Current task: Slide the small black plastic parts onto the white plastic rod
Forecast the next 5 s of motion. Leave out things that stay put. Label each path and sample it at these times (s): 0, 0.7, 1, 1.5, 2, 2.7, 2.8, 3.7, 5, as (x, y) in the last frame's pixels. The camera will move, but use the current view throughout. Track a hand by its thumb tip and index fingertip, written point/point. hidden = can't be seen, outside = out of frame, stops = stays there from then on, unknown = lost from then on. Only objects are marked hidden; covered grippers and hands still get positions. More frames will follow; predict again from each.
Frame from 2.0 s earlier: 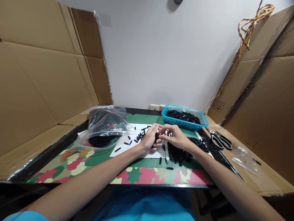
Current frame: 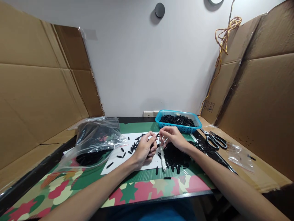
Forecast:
left hand: (159, 133)/(155, 140) (159, 133)/(156, 140) (159, 131)/(155, 139) (159, 131)/(156, 138) (158, 131)/(155, 139) (158, 132)/(155, 139) (158, 132)/(155, 139) (153, 130)/(157, 136) (159, 131)/(156, 138)
right hand: (159, 132)/(159, 136) (160, 134)/(161, 138) (161, 130)/(161, 135) (160, 133)/(158, 132) (159, 136)/(160, 137) (158, 136)/(161, 139) (158, 136)/(161, 140) (153, 142)/(154, 142) (159, 136)/(160, 136)

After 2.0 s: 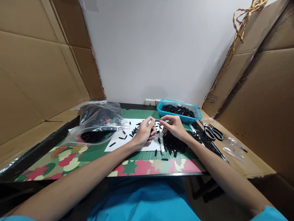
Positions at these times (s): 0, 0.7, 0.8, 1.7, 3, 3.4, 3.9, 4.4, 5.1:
right hand: (159, 122)/(160, 124) (158, 122)/(160, 125) (158, 122)/(160, 126) (152, 126)/(153, 127) (159, 122)/(159, 123) (158, 123)/(159, 123) (160, 120)/(161, 122) (160, 121)/(161, 124) (164, 117)/(166, 119)

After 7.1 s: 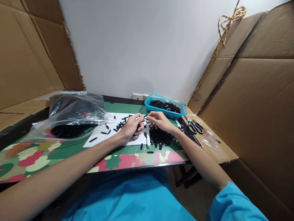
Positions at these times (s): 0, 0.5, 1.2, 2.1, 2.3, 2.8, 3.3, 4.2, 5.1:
left hand: (146, 115)/(143, 120) (146, 115)/(143, 120) (146, 115)/(143, 120) (143, 114)/(143, 120) (141, 112)/(143, 120) (141, 111)/(143, 120) (145, 116)/(142, 123) stops
right hand: (145, 117)/(147, 120) (146, 117)/(147, 119) (146, 117)/(147, 119) (162, 107)/(162, 109) (139, 128)/(142, 129) (136, 129)/(138, 131) (146, 117)/(147, 120) stops

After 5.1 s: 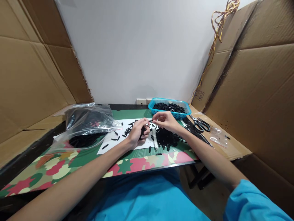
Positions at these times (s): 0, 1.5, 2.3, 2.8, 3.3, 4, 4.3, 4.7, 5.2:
left hand: (151, 120)/(149, 124) (144, 116)/(148, 124) (150, 119)/(150, 126) (152, 119)/(150, 124) (152, 118)/(150, 123) (151, 118)/(150, 124) (151, 118)/(150, 124) (151, 118)/(150, 125) (147, 115)/(150, 124)
right hand: (151, 122)/(153, 122) (137, 135)/(142, 135) (151, 120)/(153, 123) (152, 120)/(153, 122) (152, 120)/(153, 120) (152, 119)/(153, 121) (152, 119)/(153, 122) (156, 116)/(157, 120) (152, 123)/(152, 121)

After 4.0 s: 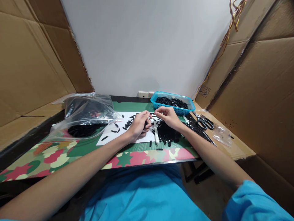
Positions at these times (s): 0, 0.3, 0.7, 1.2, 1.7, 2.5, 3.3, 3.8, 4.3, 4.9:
left hand: (152, 112)/(151, 117) (153, 112)/(151, 118) (152, 112)/(151, 118) (148, 108)/(151, 117) (150, 110)/(150, 119) (152, 111)/(152, 122) stops
right hand: (154, 113)/(154, 115) (154, 112)/(154, 115) (158, 109)/(158, 114) (153, 117)/(153, 115) (147, 117)/(148, 120) (152, 112)/(156, 117) (152, 113)/(154, 117) (153, 111)/(157, 120) stops

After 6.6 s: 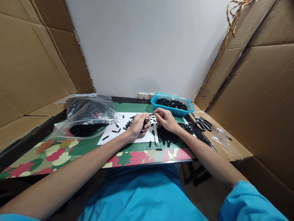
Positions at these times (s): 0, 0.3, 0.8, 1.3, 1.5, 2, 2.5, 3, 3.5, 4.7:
left hand: (151, 114)/(149, 119) (151, 114)/(149, 119) (150, 114)/(150, 119) (151, 115)/(153, 119) (151, 113)/(154, 119) (145, 108)/(157, 123) (147, 109)/(150, 129) (151, 111)/(154, 119) (153, 114)/(154, 120) (153, 115)/(156, 117)
right hand: (153, 114)/(154, 117) (153, 114)/(154, 116) (153, 114)/(154, 117) (162, 112)/(161, 113) (175, 102)/(174, 105) (151, 117)/(153, 118) (148, 121)/(147, 124) (155, 114)/(155, 116) (155, 114)/(155, 117) (155, 116)/(154, 118)

